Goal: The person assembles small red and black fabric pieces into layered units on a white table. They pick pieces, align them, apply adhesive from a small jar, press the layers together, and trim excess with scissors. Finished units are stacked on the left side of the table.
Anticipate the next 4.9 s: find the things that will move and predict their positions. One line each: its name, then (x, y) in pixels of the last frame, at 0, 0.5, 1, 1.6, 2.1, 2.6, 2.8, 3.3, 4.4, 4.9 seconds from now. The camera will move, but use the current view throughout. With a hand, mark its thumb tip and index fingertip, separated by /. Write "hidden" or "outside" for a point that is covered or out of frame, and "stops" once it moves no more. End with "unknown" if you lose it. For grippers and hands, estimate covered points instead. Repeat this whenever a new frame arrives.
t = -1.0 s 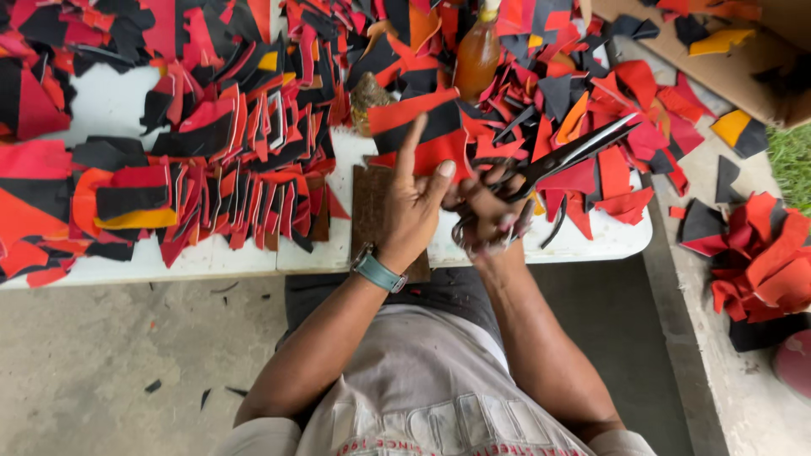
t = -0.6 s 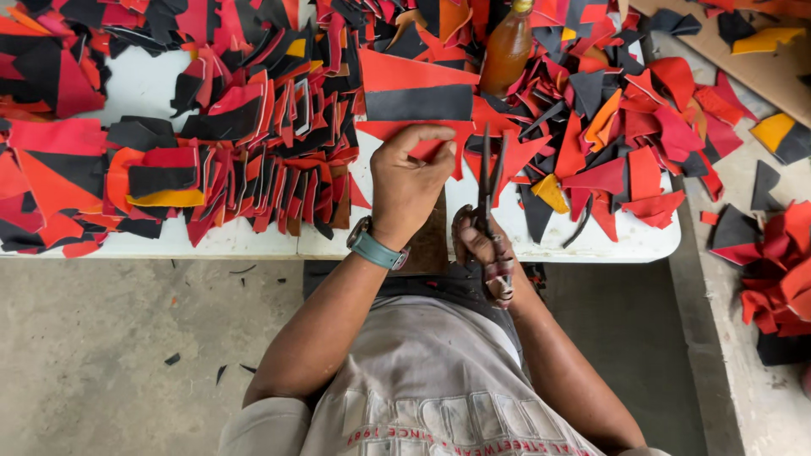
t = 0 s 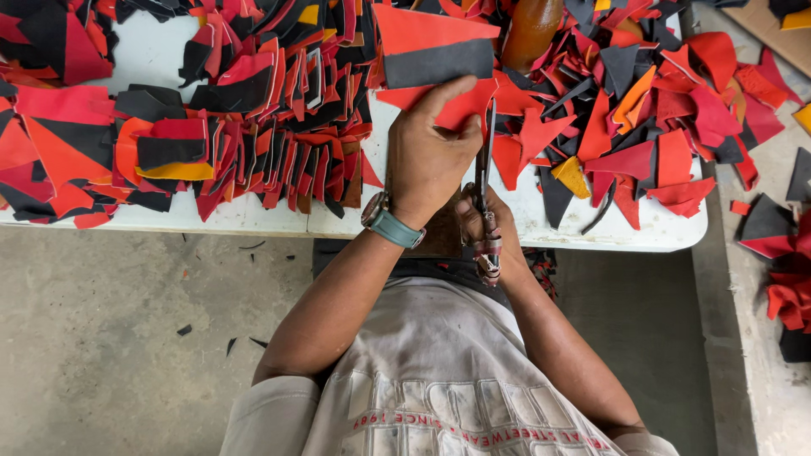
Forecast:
red and black striped fabric piece: (437, 63) (436, 70) (447, 91) (455, 117) (449, 84) (452, 95) (452, 91) (427, 98) (428, 99) (435, 125)
large scissors with wrapped handles: (484, 196) (483, 197) (491, 190) (500, 190) (494, 202) (493, 214) (492, 212) (471, 216) (478, 198) (482, 195)
left hand: (475, 120)/(467, 76) (474, 122)/(466, 82) (484, 144)/(479, 105) (492, 164)/(484, 119) (485, 141)/(477, 90) (488, 148)/(479, 100) (488, 148)/(483, 101) (458, 151)/(459, 112) (472, 137)/(461, 105) (470, 158)/(463, 127)
right hand: (455, 202)/(461, 206) (460, 208)/(464, 224) (463, 187)/(461, 199) (473, 187)/(472, 192) (469, 210)/(473, 214) (466, 211)/(469, 231) (460, 229)/(459, 236) (453, 218)/(452, 245) (452, 201)/(451, 218) (454, 205)/(453, 208)

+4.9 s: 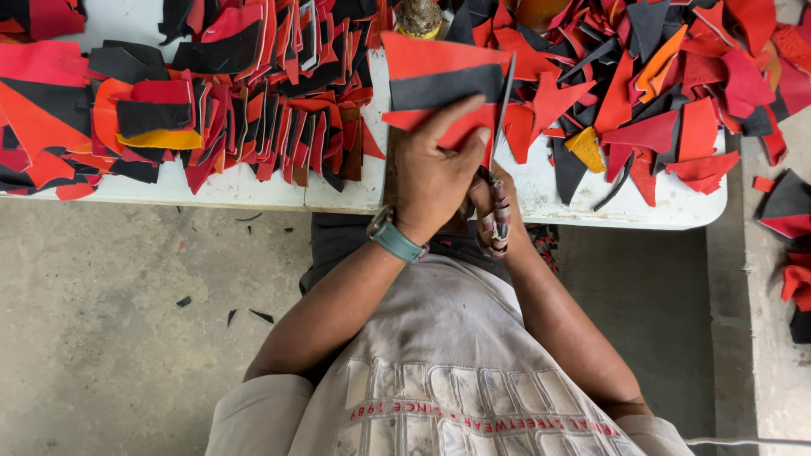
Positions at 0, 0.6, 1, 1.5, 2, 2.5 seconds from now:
red and black striped fabric piece: (445, 89) (447, 101) (431, 118) (436, 163) (436, 160) (448, 135)
large scissors with wrapped handles: (492, 167) (501, 161) (620, 155) (720, 97) (725, 117) (725, 117)
brown rectangular board: (426, 170) (426, 170) (426, 170) (431, 166) (432, 171) (447, 152)
left hand: (482, 125)/(475, 90) (491, 142)/(483, 112) (475, 150)/(461, 116) (425, 159)/(398, 117) (424, 157)/(405, 120) (433, 146)/(416, 104)
right hand: (460, 177)/(460, 181) (462, 166)/(460, 168) (608, 119)/(603, 119) (668, 121)/(689, 105) (452, 197)/(473, 181) (472, 162)/(479, 143)

